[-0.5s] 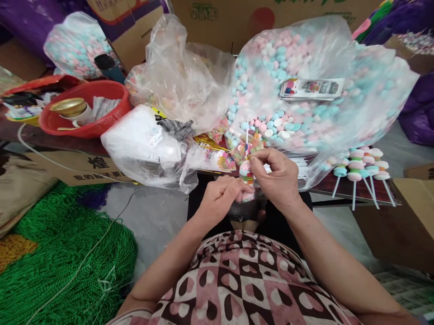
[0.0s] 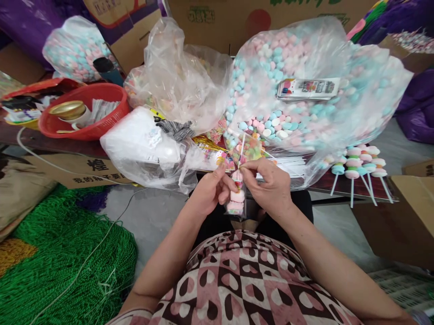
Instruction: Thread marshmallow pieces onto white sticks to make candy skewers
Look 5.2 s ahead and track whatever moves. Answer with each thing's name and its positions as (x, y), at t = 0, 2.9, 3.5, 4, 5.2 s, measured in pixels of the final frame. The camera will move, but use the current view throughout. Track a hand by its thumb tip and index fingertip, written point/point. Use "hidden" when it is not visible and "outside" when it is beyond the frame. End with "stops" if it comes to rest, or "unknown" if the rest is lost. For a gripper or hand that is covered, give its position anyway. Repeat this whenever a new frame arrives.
clear printed candy wrapper: hidden (224, 157) (279, 173) (273, 186) (281, 180)
left hand: (223, 161)/(235, 190) (227, 148)/(226, 152) (273, 179)/(273, 165) (275, 182)/(265, 188) (272, 178)/(267, 187)

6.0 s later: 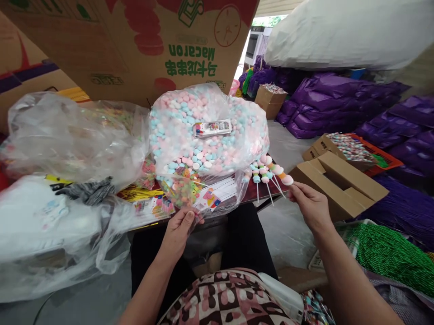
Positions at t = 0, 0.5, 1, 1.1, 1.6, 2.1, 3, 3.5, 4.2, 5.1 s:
marshmallow skewer on white stick: (278, 172) (245, 204) (238, 216) (237, 219) (227, 221) (219, 210) (191, 220) (188, 220) (186, 216) (186, 221)
clear printed candy wrapper: (202, 204) (199, 213) (202, 220) (202, 223) (205, 223) (193, 205) (172, 202) (175, 205) (173, 205) (172, 202)
left hand: (193, 211)/(197, 216) (187, 220)/(195, 223) (190, 222)/(197, 224) (193, 224)/(199, 223) (201, 222)/(205, 220) (182, 206)/(151, 181) (190, 203)/(196, 200) (174, 200)/(178, 191) (188, 203)/(196, 202) (184, 203)/(193, 205)
right hand: (290, 184)/(285, 182) (266, 211)/(263, 208) (264, 217)/(260, 216) (262, 219)/(260, 217) (249, 224)/(247, 221) (236, 221)/(234, 218) (211, 233)/(210, 239) (209, 237)/(206, 233) (206, 238)/(203, 231) (205, 240)/(202, 246)

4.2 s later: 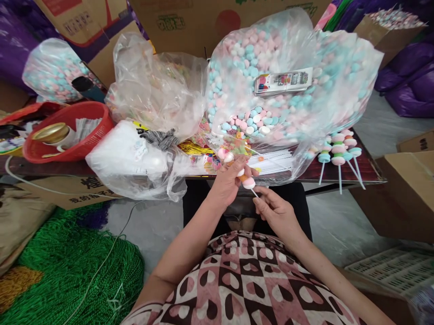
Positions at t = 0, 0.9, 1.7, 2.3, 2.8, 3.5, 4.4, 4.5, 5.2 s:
marshmallow skewer on white stick: (241, 172) (240, 175) (251, 171) (251, 174) (253, 174) (251, 176) (251, 175) (251, 175) (254, 178)
clear printed candy wrapper: (229, 158) (229, 155) (253, 158) (253, 159) (256, 163) (254, 165) (253, 165) (253, 165) (257, 167)
left hand: (247, 158)/(251, 161) (243, 157)/(248, 163) (262, 181)/(259, 184) (256, 178)/(256, 184) (257, 179)/(258, 177) (254, 180)/(257, 175) (255, 178)/(256, 170) stops
right hand: (254, 197)/(249, 191) (252, 198)/(246, 203) (261, 176)/(254, 174) (261, 176)/(257, 178) (262, 181)/(258, 178) (258, 181)/(255, 177) (260, 180)/(256, 177) (260, 180)/(257, 178) (263, 186)/(260, 188)

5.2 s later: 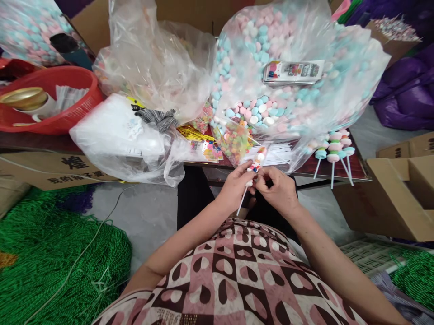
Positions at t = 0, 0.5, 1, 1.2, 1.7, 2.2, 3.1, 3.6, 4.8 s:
left hand: (256, 170)/(256, 162) (260, 170)/(258, 163) (258, 169)/(251, 159) (256, 170)/(254, 162) (257, 172)/(254, 162) (258, 174)/(255, 162) (259, 176)/(260, 170) (257, 176)/(255, 164) (256, 174)/(254, 163)
right hand: (262, 176)/(259, 178) (265, 176)/(263, 178) (264, 176)/(259, 175) (261, 173)/(257, 169) (260, 173)/(255, 171) (262, 174)/(258, 174) (265, 175)/(262, 176) (265, 176)/(262, 174) (257, 185)/(252, 187)

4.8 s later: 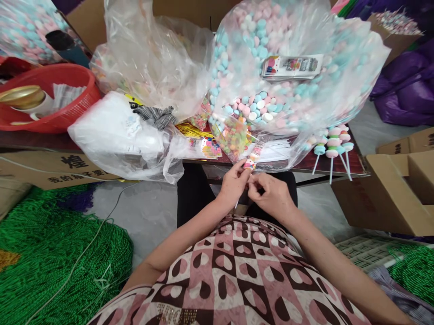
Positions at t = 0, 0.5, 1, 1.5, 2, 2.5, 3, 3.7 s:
marshmallow skewer on white stick: (250, 163) (252, 155) (244, 163) (242, 161) (243, 162) (243, 161) (243, 160) (238, 163)
clear printed candy wrapper: (253, 156) (249, 137) (235, 146) (236, 148) (239, 148) (233, 145) (235, 147) (231, 151)
left hand: (254, 170)/(252, 159) (255, 161)/(247, 146) (240, 141)/(244, 143) (239, 141)/(244, 142) (257, 158)/(251, 155) (262, 167)/(260, 159) (265, 168)/(264, 173) (242, 146)/(245, 148)
right hand: (255, 180)/(251, 183) (253, 183)/(247, 177) (253, 184)/(245, 184) (250, 183)/(243, 185) (249, 182)/(242, 184) (252, 183)/(245, 184) (255, 182)/(251, 188) (255, 186)/(250, 189)

